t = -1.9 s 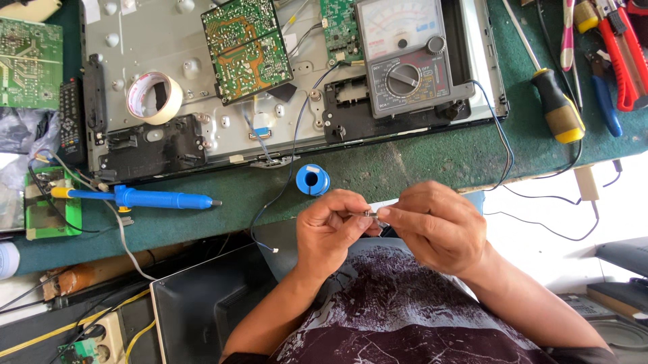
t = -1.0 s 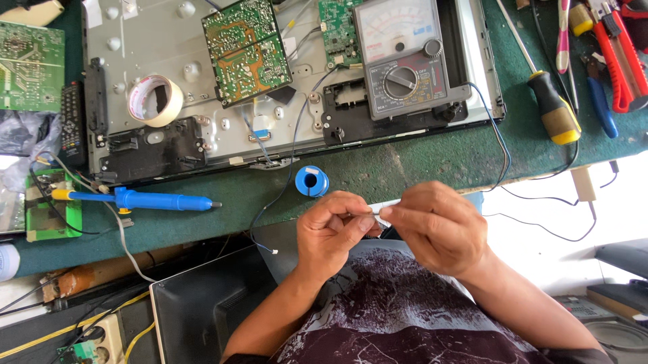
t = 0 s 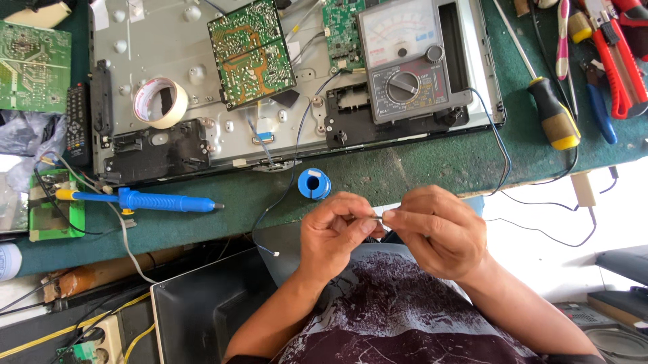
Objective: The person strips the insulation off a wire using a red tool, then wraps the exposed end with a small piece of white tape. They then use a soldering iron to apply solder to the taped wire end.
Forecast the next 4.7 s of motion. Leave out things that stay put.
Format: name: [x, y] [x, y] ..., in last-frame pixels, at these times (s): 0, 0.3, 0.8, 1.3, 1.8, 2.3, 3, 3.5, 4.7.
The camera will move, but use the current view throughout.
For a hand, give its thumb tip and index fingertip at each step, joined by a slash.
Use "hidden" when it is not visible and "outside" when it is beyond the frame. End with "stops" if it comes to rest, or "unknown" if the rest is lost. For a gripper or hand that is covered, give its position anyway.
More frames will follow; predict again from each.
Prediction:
small metal blade: [378, 217] [378, 213] [384, 209] [393, 200] [374, 205] stops
tiny electronic component with wire leads: [372, 218] [372, 215] [372, 212] [363, 200] [366, 205] stops
left hand: [375, 223]/[370, 215] [373, 222]/[370, 211] [373, 219]/[371, 210] [357, 204]/[362, 196] [361, 209]/[369, 198] [359, 209]/[365, 194] [362, 211]/[365, 198] stops
right hand: [394, 214]/[387, 220] [396, 210]/[387, 214] [398, 210]/[392, 212] [406, 203]/[408, 199] [391, 203]/[384, 206] [392, 205]/[386, 208] [388, 205]/[381, 207] [387, 204]/[381, 209] [391, 199]/[383, 203]

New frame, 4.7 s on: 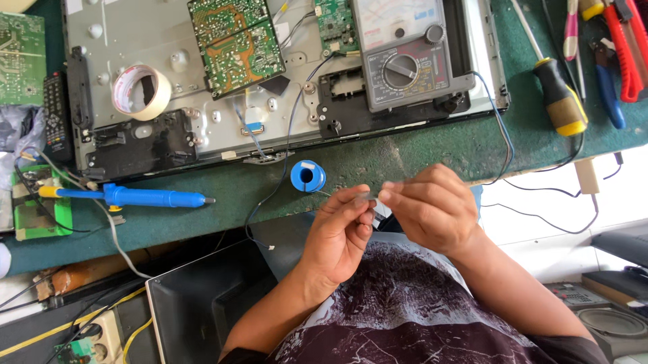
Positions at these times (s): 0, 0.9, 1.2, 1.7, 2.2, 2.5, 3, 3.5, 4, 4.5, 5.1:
small metal blade: [371, 196] [399, 180] [389, 186] [373, 199] [371, 198] [377, 191] [373, 189] [372, 194] [385, 184] stops
right hand: [390, 192]/[381, 196] [407, 189]/[413, 182] [400, 192]/[405, 186] [394, 193]/[382, 199] [392, 193]/[382, 199] [394, 188]/[388, 193] [391, 185]/[384, 190] [388, 194]/[383, 197] [397, 184]/[400, 185] [396, 185]/[391, 187] [398, 184]/[392, 187]

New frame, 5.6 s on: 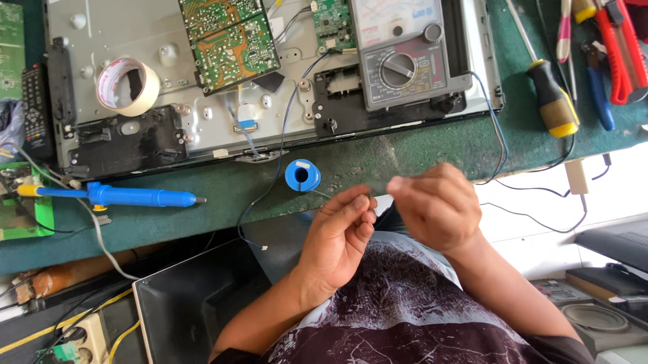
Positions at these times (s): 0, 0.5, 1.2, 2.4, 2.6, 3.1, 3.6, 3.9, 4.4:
small metal blade: [380, 187] [416, 201] [413, 205] [388, 210] [390, 195] [362, 209] [371, 202] [371, 202] [367, 211]
tiny electronic component with wire leads: [368, 195] [382, 222] [391, 226] [372, 224] [355, 211] stops
left hand: [362, 202]/[367, 188] [380, 228]/[368, 230] [383, 232]/[380, 238] [369, 232]/[367, 219] [353, 218]/[352, 206] [349, 211]/[355, 200] stops
right hand: [394, 185]/[389, 187] [416, 211]/[421, 203] [396, 224]/[402, 194] [383, 226]/[389, 203] [398, 204]/[394, 193] [379, 206]/[373, 209] [388, 199]/[382, 203] [389, 202]/[380, 204] [385, 204]/[375, 211]

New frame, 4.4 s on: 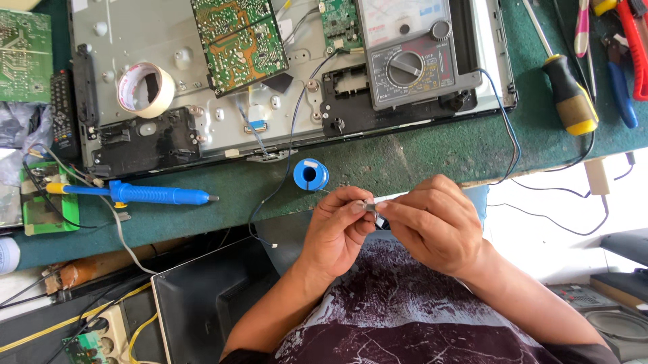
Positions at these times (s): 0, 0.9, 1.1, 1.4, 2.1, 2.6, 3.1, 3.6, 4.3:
small metal blade: [372, 207] [385, 209] [382, 207] [383, 204] [381, 206] [385, 204] [393, 195] [408, 197] [412, 196]
tiny electronic component with wire leads: [366, 205] [373, 210] [374, 210] [374, 209] [376, 211] [376, 209] [374, 208] [385, 226] [384, 216]
left hand: [360, 206]/[364, 197] [365, 215]/[369, 202] [366, 216]/[370, 202] [368, 215]/[370, 202] [370, 216]/[372, 204] [369, 214]/[373, 200] [369, 214]/[373, 200] [381, 226]/[377, 202] [376, 216]/[382, 212]
right hand: [390, 201]/[379, 207] [401, 202]/[393, 205] [395, 204]/[392, 206] [398, 198]/[394, 203] [396, 204]/[390, 207] [399, 200]/[395, 203] [402, 196]/[409, 196] [388, 228]/[390, 178] [392, 214]/[394, 185]

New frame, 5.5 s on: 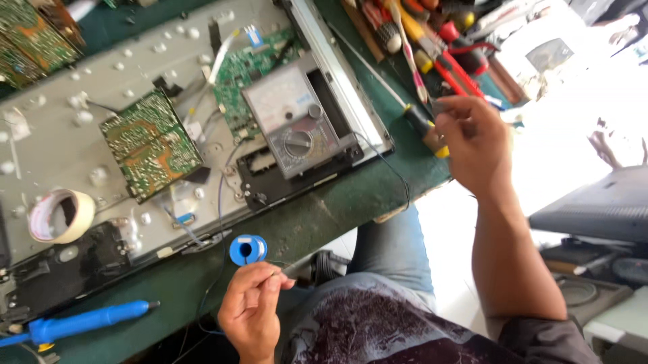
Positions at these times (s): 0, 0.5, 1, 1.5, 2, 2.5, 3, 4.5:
tiny electronic component with wire leads: [280, 272] [214, 242] [233, 230] [232, 235] hidden hidden hidden hidden
orange soldering iron: hidden outside outside [350, 35] [368, 161] [392, 329] [392, 324] [375, 357]
left hand: [274, 277]/[273, 273] [213, 255]/[206, 251] [231, 234]/[231, 233] [229, 239]/[225, 235] [317, 210]/[314, 216] [286, 276]/[287, 262] [318, 315]/[296, 293] [283, 315]/[270, 305]
right hand: [442, 117]/[437, 107] [390, 19]/[391, 15] outside outside [616, 276]/[577, 248] [412, 320]/[405, 314] [418, 308]/[414, 294] [399, 349]/[401, 343]

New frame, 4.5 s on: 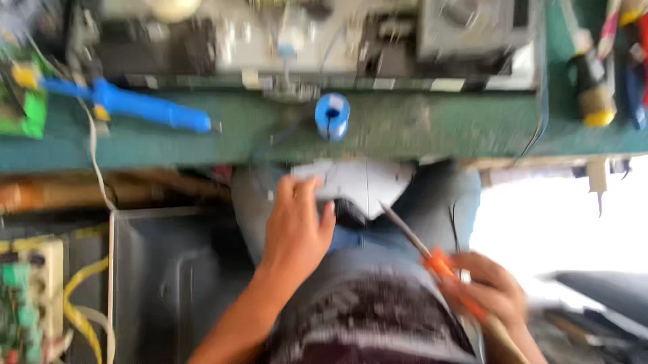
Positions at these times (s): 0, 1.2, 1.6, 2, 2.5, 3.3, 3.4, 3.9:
tiny electronic component with wire leads: hidden hidden [406, 172] [379, 188] [385, 183] stops
orange soldering iron: [446, 271] [480, 266] [506, 261] [474, 239] [463, 233] stops
left hand: [329, 210]/[321, 195] [413, 131]/[412, 125] [397, 178]/[400, 171] [374, 190]/[372, 185] [381, 185]/[378, 180] stops
right hand: [441, 293]/[450, 286] [481, 278]/[487, 268] [513, 278]/[518, 267] [490, 252]/[490, 239] [478, 247]/[476, 235] stops

